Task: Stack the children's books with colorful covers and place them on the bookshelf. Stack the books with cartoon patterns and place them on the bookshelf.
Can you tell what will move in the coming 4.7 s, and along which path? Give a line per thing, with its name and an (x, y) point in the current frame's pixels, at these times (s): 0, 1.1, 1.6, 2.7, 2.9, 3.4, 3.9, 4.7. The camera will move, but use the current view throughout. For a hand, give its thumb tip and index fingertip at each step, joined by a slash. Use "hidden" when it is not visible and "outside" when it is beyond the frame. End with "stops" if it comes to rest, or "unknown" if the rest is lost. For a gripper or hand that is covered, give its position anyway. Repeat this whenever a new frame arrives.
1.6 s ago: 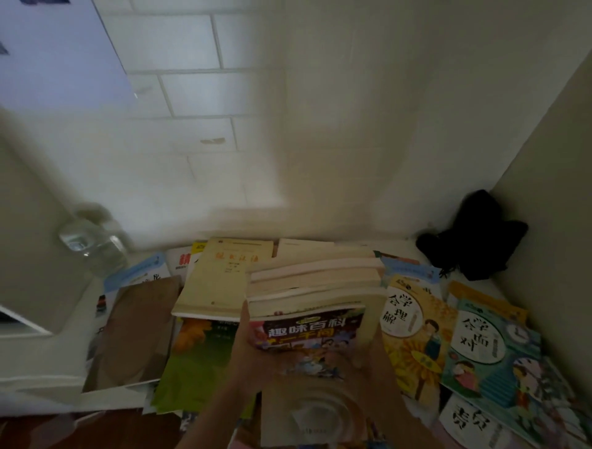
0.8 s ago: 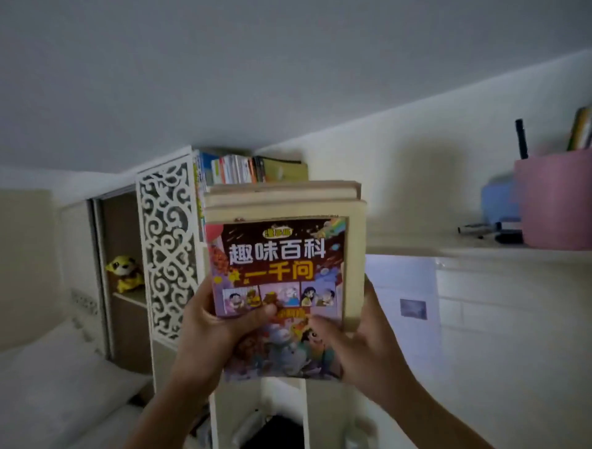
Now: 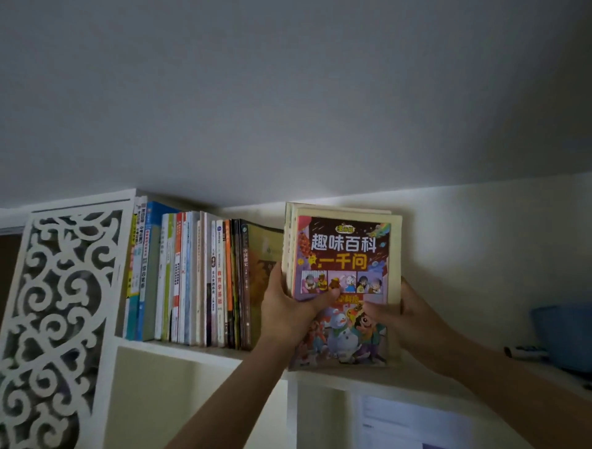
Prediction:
stack of books with purple cartoon encyclopedia cover: (343, 287) (319, 288) (288, 286) (281, 288) (280, 289) (290, 352) hidden hidden
left hand: (339, 295)/(304, 264) (312, 315)/(268, 288) (299, 315)/(254, 284) (275, 340)/(278, 272) (272, 339)/(277, 273) (296, 446)/(302, 434) outside unknown
right hand: (363, 307)/(364, 274) (333, 337)/(326, 286) (302, 341)/(311, 280) (270, 337)/(293, 258) (274, 338)/(293, 263) (341, 407)/(327, 385) outside unknown

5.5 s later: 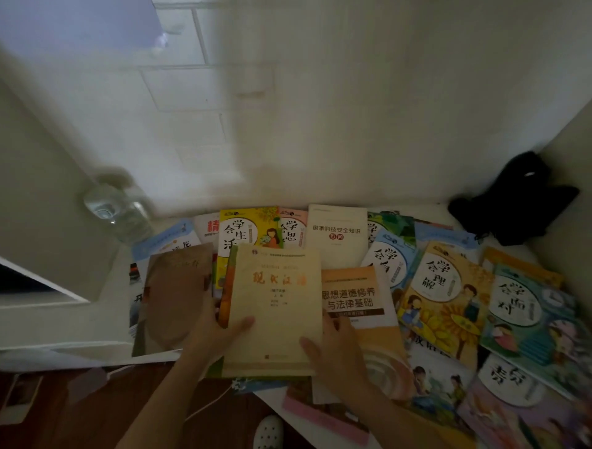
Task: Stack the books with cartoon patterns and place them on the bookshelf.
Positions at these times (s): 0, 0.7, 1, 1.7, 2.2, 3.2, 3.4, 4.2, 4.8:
cream textbook with orange title: (275, 310) (368, 330) (359, 332) (362, 270) (331, 284) (362, 314) (353, 342) (374, 339) (429, 328)
green book with orange flower: (227, 296) (313, 309) (308, 303) (304, 245) (334, 262) hidden hidden hidden hidden
white and orange textbook: (365, 329) hidden hidden hidden (334, 248) hidden hidden hidden hidden
left hand: (257, 316)/(232, 297) (337, 335)/(319, 320) (342, 340)/(302, 312) (335, 283)/(312, 244) (318, 297)/(312, 265) (349, 318)/(318, 284) (344, 338)/(311, 318) (344, 270)/(325, 260) (421, 302)/(374, 266)
right hand: (301, 330)/(319, 302) (387, 346)/(400, 321) (381, 351)/(398, 325) (367, 303)/(391, 268) (354, 299)/(362, 280) (376, 327)/(399, 300) (366, 342)/(378, 328) (391, 341)/(404, 339) (452, 329)/(460, 324)

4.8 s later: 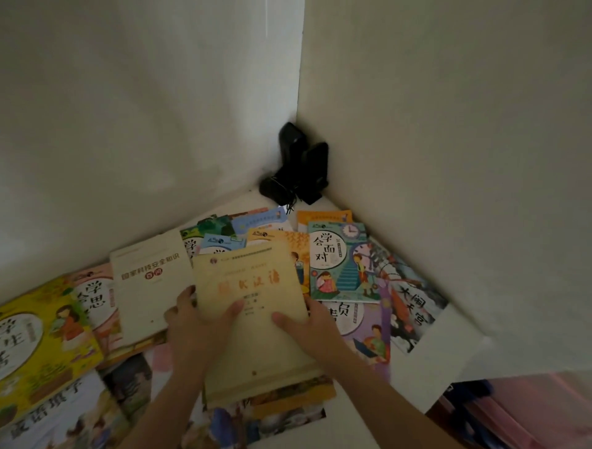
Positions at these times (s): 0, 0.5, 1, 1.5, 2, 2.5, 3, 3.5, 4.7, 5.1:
cream textbook with orange title: (256, 319) (278, 305) (278, 305) (242, 300) (238, 297) (237, 304) (255, 301) (161, 314) hidden hidden
teal cartoon book with staircase: (340, 261) (339, 261) (359, 220) (285, 300) (284, 304) (257, 307) (225, 310) (186, 313) hidden hidden
purple cartoon book: (361, 329) (361, 329) (361, 329) (358, 322) (365, 313) (284, 305) (300, 311) (190, 356) hidden hidden
left hand: (242, 300)/(192, 287) (262, 289)/(232, 276) (253, 283)/(237, 277) (275, 298)/(235, 276) (263, 306)/(242, 271) (259, 298)/(235, 295) (288, 326)/(251, 292) (155, 399)/(104, 341) unknown
right hand: (272, 310)/(284, 297) (361, 276)/(385, 275) (389, 232)/(387, 236) (367, 311)/(374, 306) (383, 311)/(387, 296) (299, 301)/(313, 296) (311, 318)/(313, 311) (199, 379)/(213, 340) unknown

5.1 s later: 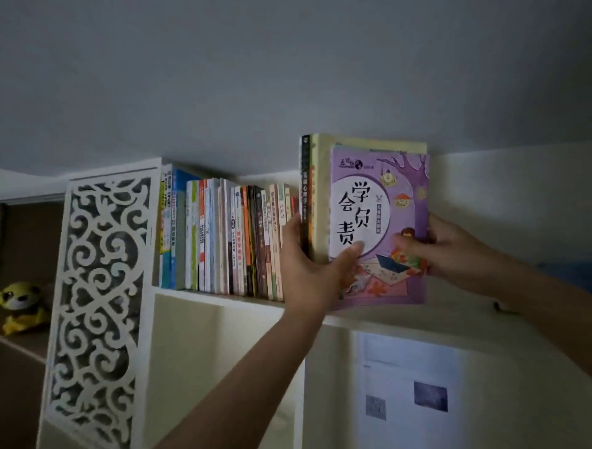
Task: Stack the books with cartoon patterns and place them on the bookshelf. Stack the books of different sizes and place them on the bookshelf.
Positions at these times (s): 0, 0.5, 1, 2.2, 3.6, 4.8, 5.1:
cream textbook with orange title: (321, 208) (323, 239) (313, 248) (316, 242) (312, 270) hidden hidden
green book with orange flower: (306, 194) (312, 228) (303, 245) (309, 244) (303, 270) hidden hidden
white and orange textbook: hidden (304, 220) (294, 235) (301, 238) (296, 270) hidden hidden
teal cartoon book with staircase: (369, 283) (340, 265) (323, 254) (327, 245) (319, 270) hidden hidden
purple cartoon book: (379, 225) (357, 251) (342, 254) (338, 246) (328, 268) hidden hidden
left hand: (363, 247)/(309, 212) (339, 276)/(304, 240) (324, 299)/(299, 244) (305, 289)/(306, 251) (293, 334)/(298, 323) outside outside
right hand: (393, 240)/(386, 224) (367, 259)/(358, 247) (341, 266)/(348, 258) (323, 306)/(340, 243) (330, 313)/(336, 272) outside outside

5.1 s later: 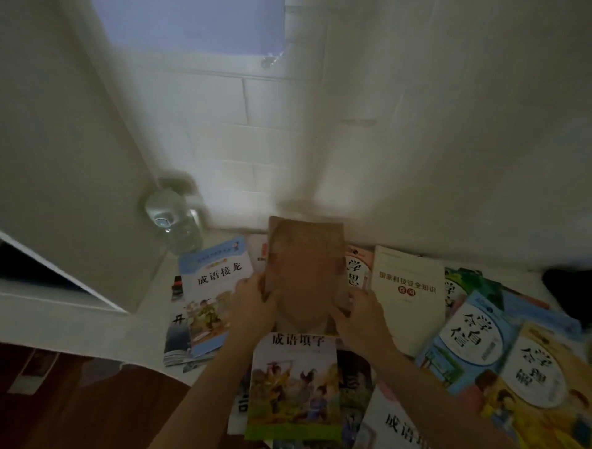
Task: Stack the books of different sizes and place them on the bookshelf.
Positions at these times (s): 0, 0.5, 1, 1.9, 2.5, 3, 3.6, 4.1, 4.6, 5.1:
brown book with portrait cover: (303, 276) (315, 293) (305, 378) (221, 303) (311, 274) (308, 308) (302, 334) (310, 333) stops
white and blue idiom book: (215, 292) (215, 292) (215, 292) (245, 252) (316, 229) hidden hidden hidden hidden hidden
light blue cartoon book: (467, 347) (467, 347) (467, 347) (467, 347) (467, 347) (467, 347) (467, 347) (470, 349) (480, 363) (519, 366)
orange cartoon book with sunflowers: (541, 389) (541, 389) (541, 389) (541, 389) (541, 389) (541, 389) (541, 389) (535, 395) (520, 405) (548, 423)
thin pink book: (451, 418) (451, 418) (451, 418) (451, 418) (451, 418) (451, 418) (451, 418) (451, 418) (470, 441) (513, 356)
left hand: (277, 288)/(273, 282) (283, 319)/(289, 289) (284, 378)/(273, 367) (213, 306)/(202, 292) (286, 291)/(274, 249) (291, 327)/(283, 301) (288, 353)/(264, 313) (459, 357)/(441, 331) (487, 365)/(463, 348) (555, 448)/(529, 377)
right hand: (325, 302)/(335, 297) (336, 299)/(333, 296) (324, 384)/(339, 357) (246, 282)/(253, 275) (327, 287)/(344, 258) (328, 313)/(334, 304) (376, 347)/(369, 345) (529, 400)/(552, 384) (533, 429)/(588, 421) outside

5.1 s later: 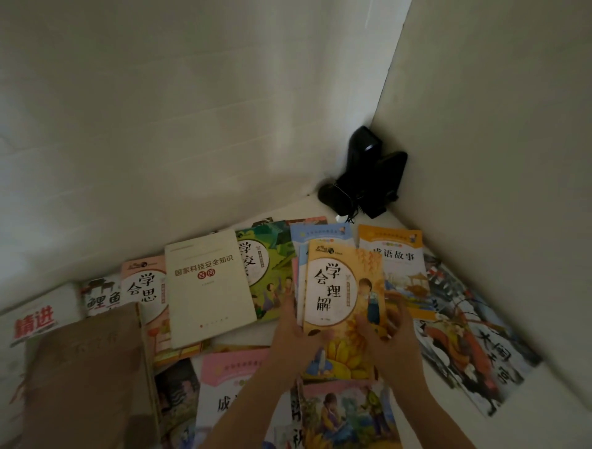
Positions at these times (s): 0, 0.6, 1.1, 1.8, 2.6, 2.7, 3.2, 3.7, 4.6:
brown book with portrait cover: (88, 384) (88, 384) (103, 405) (127, 439) hidden hidden hidden hidden hidden
light blue cartoon book: (302, 282) (266, 226) hidden hidden hidden hidden hidden hidden hidden
orange cartoon book with sunflowers: (342, 307) (284, 272) (126, 383) (111, 387) (116, 372) (54, 382) hidden hidden hidden
thin pink book: (295, 278) (259, 221) hidden hidden hidden hidden hidden hidden hidden
left hand: (335, 330)/(308, 287) (238, 304)/(224, 271) (54, 432)/(17, 417) outside/(27, 428) outside outside unknown
right hand: (357, 313)/(392, 291) (277, 300)/(290, 281) (94, 397)/(138, 363) (48, 432)/(91, 339) (59, 445)/(103, 385) outside/(8, 391) unknown

